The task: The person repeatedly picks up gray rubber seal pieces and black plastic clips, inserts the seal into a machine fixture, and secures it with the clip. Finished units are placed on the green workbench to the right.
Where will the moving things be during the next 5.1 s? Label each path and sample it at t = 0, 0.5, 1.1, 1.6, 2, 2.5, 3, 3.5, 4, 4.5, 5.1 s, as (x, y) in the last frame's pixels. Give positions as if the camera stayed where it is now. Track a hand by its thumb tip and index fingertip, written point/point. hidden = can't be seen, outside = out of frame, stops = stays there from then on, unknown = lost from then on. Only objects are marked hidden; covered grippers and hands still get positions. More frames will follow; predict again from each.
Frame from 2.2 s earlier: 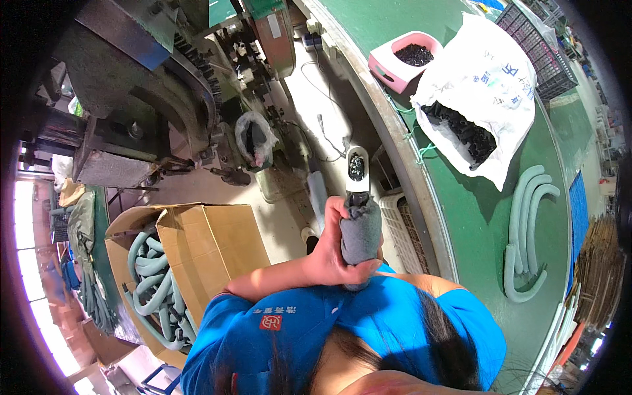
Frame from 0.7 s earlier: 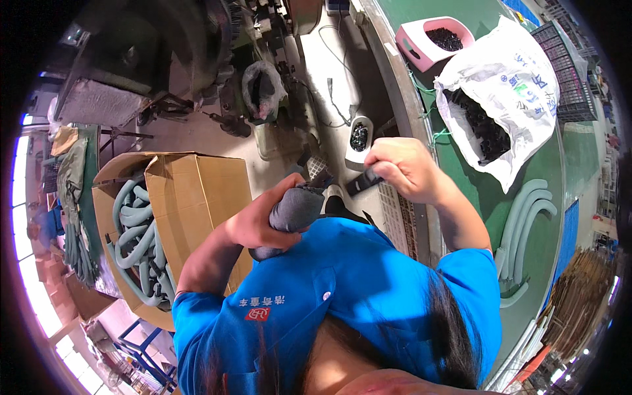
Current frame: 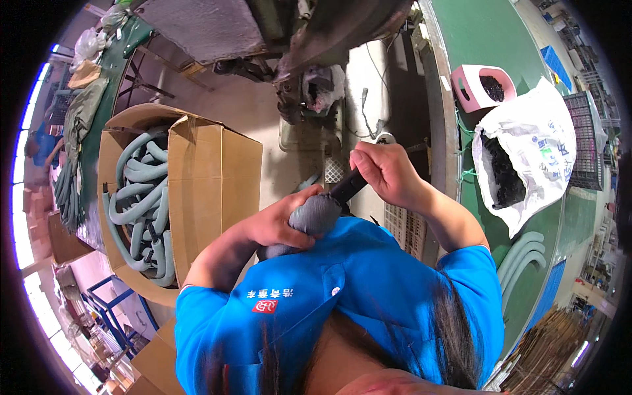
curved gray foam-covered tube: (310, 219) (258, 142) (250, 150) (242, 149) (231, 150) (207, 196) (206, 218) (123, 169) hidden hidden hidden
curved gray foam-covered tube: (483, 331) (483, 331) (483, 331) (483, 331) (483, 331) (483, 331) (483, 331) (483, 331) (483, 323) (530, 339) (396, 177)
black plastic clip: (349, 187) (299, 96) (301, 95) (302, 88) (300, 89) (257, 193) (220, 165) (111, 157) hidden hidden hidden
left hand: (312, 245)/(331, 202) (267, 144)/(286, 118) (262, 133)/(284, 117) (258, 128)/(280, 115) (251, 138)/(276, 102) (237, 231)/(245, 192) (217, 231)/(205, 186) (125, 197)/(100, 167) (237, 162)/(245, 142) (406, 198)/(418, 184) (406, 218)/(410, 177)
right hand: (351, 156)/(360, 164) (301, 69)/(301, 69) (299, 65)/(304, 63) (309, 67)/(306, 63) (301, 68)/(305, 81) (255, 175)/(271, 179) (264, 151)/(265, 165) (355, 173)/(352, 180) (483, 295)/(488, 298) (526, 331)/(526, 338) (480, 206)/(483, 201)

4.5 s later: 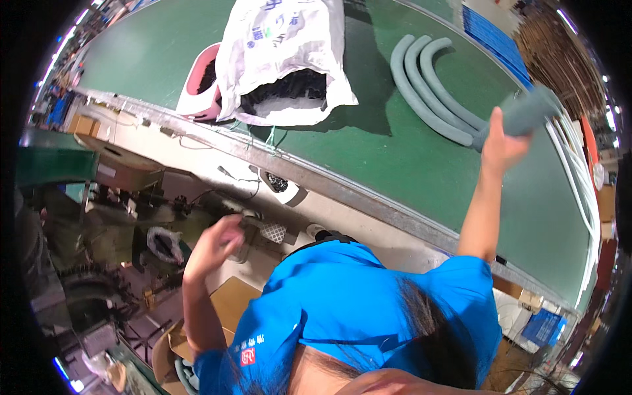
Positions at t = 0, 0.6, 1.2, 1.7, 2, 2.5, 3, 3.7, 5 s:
curved gray foam-covered tube: (513, 118) (177, 283) (246, 296) (252, 313) (250, 324) (227, 339) (149, 340) (160, 349) (195, 355)
black plastic clip: hidden hidden (262, 130) (254, 240) (252, 261) (229, 290) (169, 276) (179, 296) (198, 316)
left hand: (243, 242)/(242, 220) (205, 295)/(186, 271) (266, 308)/(247, 285) (265, 316)/(249, 300) (260, 328)/(246, 313) (240, 333)/(227, 325) (183, 315)/(170, 312) (189, 329)/(178, 327) (213, 348)/(201, 345)
right hand: (503, 115)/(515, 115) (314, 132)/(312, 124) (271, 130)/(269, 127) (253, 244)/(248, 250) (247, 265)/(250, 267) (207, 286)/(228, 284) (152, 264)/(153, 261) (166, 239)/(166, 233) (175, 231)/(174, 227)

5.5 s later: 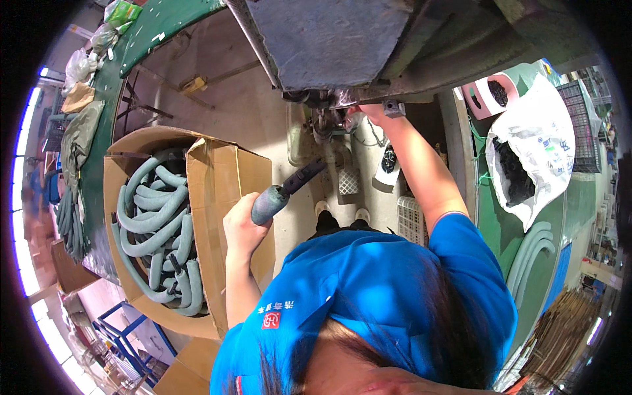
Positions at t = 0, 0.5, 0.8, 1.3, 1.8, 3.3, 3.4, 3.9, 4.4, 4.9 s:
curved gray foam-covered tube: (263, 209) (269, 204) (275, 191) (265, 134) (289, 136) (283, 235) (315, 254) (341, 244) (396, 237) (432, 217)
black plastic clip: (304, 176) (313, 170) (322, 158) (334, 105) (331, 114) (353, 255) (364, 258) (341, 214) (310, 156) (391, 175)
left hand: (267, 213)/(262, 198) (272, 211)/(266, 193) (277, 197)/(272, 180) (282, 132)/(281, 120) (289, 143)/(283, 127) (295, 251)/(308, 231) (316, 263)/(322, 240) (366, 267)/(370, 252) (340, 207)/(332, 193) (412, 200)/(402, 161)
right hand: (346, 91)/(343, 94) (322, 109)/(329, 115) (347, 100)/(351, 121) (340, 84)/(340, 69) (338, 90)/(341, 86) (344, 211)/(338, 225) (377, 224)/(349, 241) (388, 250)/(384, 254) (473, 202)/(473, 198) (412, 257)/(407, 241)

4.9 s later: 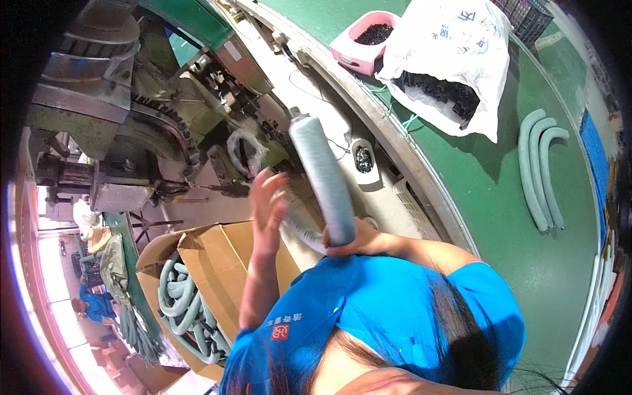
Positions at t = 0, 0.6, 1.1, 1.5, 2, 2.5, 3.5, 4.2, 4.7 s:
curved gray foam-covered tube: (334, 207) (296, 225) (298, 241) (283, 252) (288, 263) (252, 248) (221, 252) (222, 259) (225, 260)
black plastic clip: (258, 203) (338, 174) (320, 184) hidden hidden hidden hidden (235, 245) (241, 243)
black plastic clip: hidden hidden (350, 171) (321, 196) (303, 220) (264, 210) (234, 215) stops
left hand: (286, 211)/(269, 185) (311, 234)/(296, 216) (307, 253)/(294, 232) (292, 264)/(279, 244) (295, 273)/(284, 254) (258, 255)/(245, 243) (226, 259)/(219, 246) (227, 268)/(219, 255) (231, 268)/(220, 255)
right hand: (328, 256)/(323, 243) (458, 120)/(460, 119) (365, 170)/(356, 159) (333, 194)/(322, 183) (301, 204)/(308, 209) (260, 195)/(274, 203) (242, 140)/(244, 144) (246, 144)/(245, 145) (255, 140)/(253, 143)

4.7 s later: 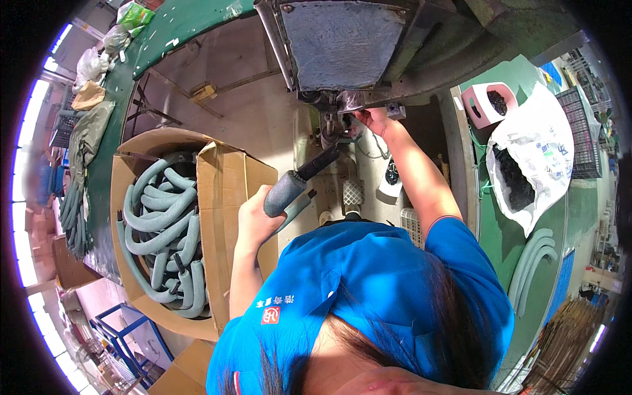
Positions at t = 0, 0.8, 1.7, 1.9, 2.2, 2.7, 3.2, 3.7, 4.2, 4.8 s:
curved gray foam-covered tube: (278, 200) (279, 200) (278, 176) (273, 165) (271, 172) (267, 170) (265, 172) (250, 209) (201, 232) (165, 245)
black plastic clip: (312, 194) (313, 192) (339, 190) (326, 172) (328, 185) (317, 180) (314, 184) (296, 211) (271, 168) hidden
black plastic clip: (319, 163) (318, 156) (338, 116) (338, 116) (345, 113) (343, 113) (351, 118) (302, 158) (199, 149) hidden
left hand: (280, 213)/(275, 192) (282, 209)/(276, 189) (299, 164)/(295, 143) (294, 158)/(294, 140) (297, 155)/(293, 139) (294, 154)/(293, 133) (291, 157)/(289, 141) (262, 206)/(258, 189) (206, 219)/(192, 208) (190, 231)/(173, 211)
right hand: (360, 101)/(356, 101) (337, 108)/(340, 115) (345, 110)/(347, 117) (347, 103)/(353, 122) (392, 125)/(393, 138) (383, 175)/(378, 173) (384, 143)/(375, 142) (338, 113)/(341, 112) (331, 107)/(341, 114) (393, 149)/(395, 154)

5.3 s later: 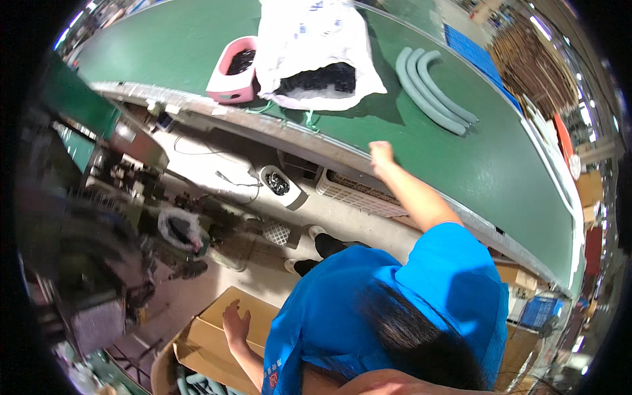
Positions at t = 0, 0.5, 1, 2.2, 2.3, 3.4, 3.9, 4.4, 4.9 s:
curved gray foam-covered tube: (415, 97) (411, 95) (458, 74) (239, 328) (242, 327) (238, 281) (233, 291) (249, 325) (242, 326)
black plastic clip: hidden hidden hidden hidden hidden hidden (258, 217) (264, 262) (245, 275)
left hand: (248, 313)/(238, 301) (253, 294)/(244, 280) (277, 232)/(276, 217) (261, 327)/(239, 320) (262, 327)/(242, 319) (259, 286)/(240, 279) (260, 290)/(238, 277) (278, 318)/(263, 307) (268, 317)/(254, 310)
right hand: (367, 144)/(367, 148) (437, 128)/(438, 122) (450, 104)/(460, 105) (214, 252)/(225, 262) (222, 277)/(232, 274) (321, 90)/(325, 90) (261, 212)/(277, 213) (256, 254)/(266, 241) (224, 267)/(244, 258)

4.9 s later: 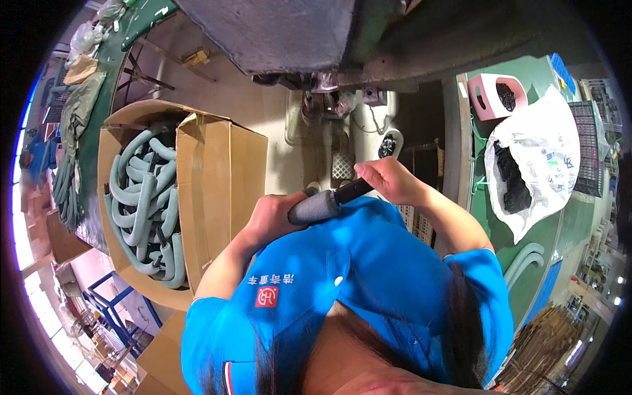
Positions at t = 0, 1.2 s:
curved gray foam-covered tube: (303, 211) (261, 139)
black plastic clip: (354, 190) (325, 91)
left hand: (308, 223)/(307, 204) (282, 136)/(279, 119)
right hand: (357, 165)/(369, 180) (334, 63)/(331, 74)

